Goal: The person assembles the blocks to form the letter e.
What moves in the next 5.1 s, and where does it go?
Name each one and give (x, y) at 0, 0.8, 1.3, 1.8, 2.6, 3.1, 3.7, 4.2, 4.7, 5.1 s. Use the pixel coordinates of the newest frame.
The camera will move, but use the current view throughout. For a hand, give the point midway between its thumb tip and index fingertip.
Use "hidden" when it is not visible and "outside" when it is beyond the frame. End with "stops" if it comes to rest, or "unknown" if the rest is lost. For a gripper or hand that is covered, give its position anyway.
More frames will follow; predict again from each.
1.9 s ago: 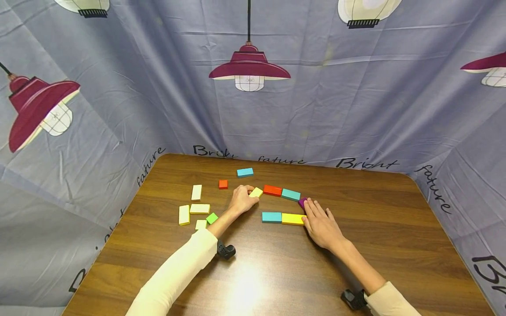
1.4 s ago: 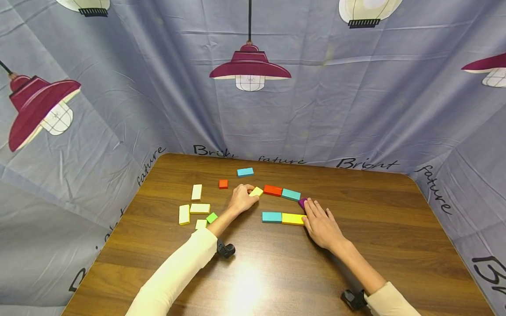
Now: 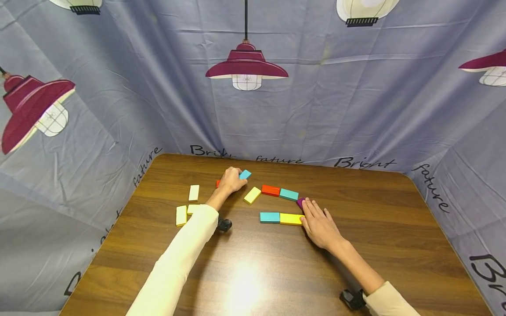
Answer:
light blue rectangular block: (244, 176) (244, 196) (243, 209) (244, 211) stops
left hand: (247, 176) (246, 199) (246, 213) (249, 214) (250, 213) (250, 214) (245, 209) (218, 212) (216, 219) (214, 221)

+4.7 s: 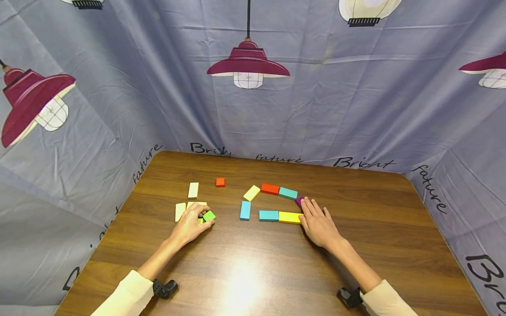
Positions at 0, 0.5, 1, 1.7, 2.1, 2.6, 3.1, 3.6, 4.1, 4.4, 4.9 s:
small green square block: (209, 216) (208, 217) (218, 210) (247, 209) (252, 211) stops
left hand: (216, 217) (214, 219) (224, 211) (253, 210) (258, 212) stops

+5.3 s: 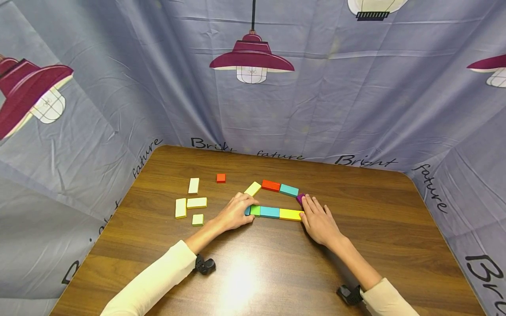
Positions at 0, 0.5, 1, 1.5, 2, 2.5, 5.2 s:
pale yellow rectangular block: (180, 207) (180, 207) (180, 207) (180, 207) (181, 209) (179, 209) (247, 227)
left hand: (261, 211) (239, 202) (189, 201) (182, 211) (184, 209) (183, 210) (250, 229)

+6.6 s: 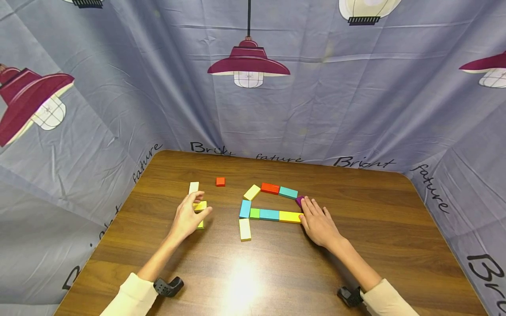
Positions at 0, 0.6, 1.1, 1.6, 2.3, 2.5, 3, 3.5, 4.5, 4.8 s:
off-white rectangular block: (194, 189) (194, 189) (194, 189) (194, 190) (204, 189) (215, 201) (233, 220) (252, 250) stops
left hand: (212, 203) (194, 193) (196, 189) (197, 190) (208, 192) (219, 202) (238, 224) (256, 254) stops

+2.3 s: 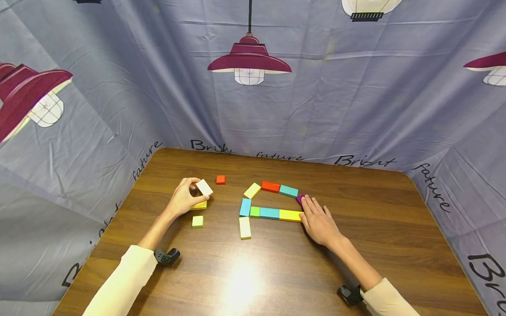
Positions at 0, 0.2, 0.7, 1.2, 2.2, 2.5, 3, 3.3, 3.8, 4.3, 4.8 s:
off-white rectangular block: (204, 188) (215, 199) (233, 218) (252, 249) (253, 253) (252, 252) stops
left hand: (208, 191) (219, 201) (238, 222) (256, 253) stops

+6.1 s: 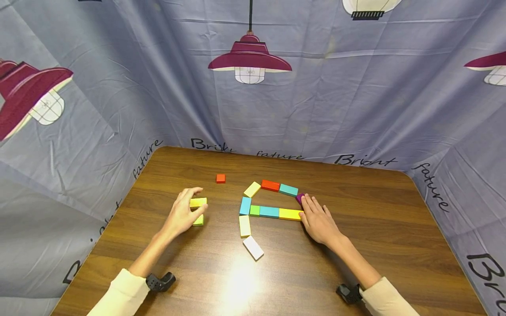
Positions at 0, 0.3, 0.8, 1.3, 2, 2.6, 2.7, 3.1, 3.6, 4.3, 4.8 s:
pale yellow rectangular block: (197, 203) (197, 203) (197, 203) (228, 210) (272, 251) (276, 259) stops
left hand: (209, 200) (197, 201) (201, 204) (233, 213) (275, 254) (280, 262) (279, 262) (279, 262) (277, 262) stops

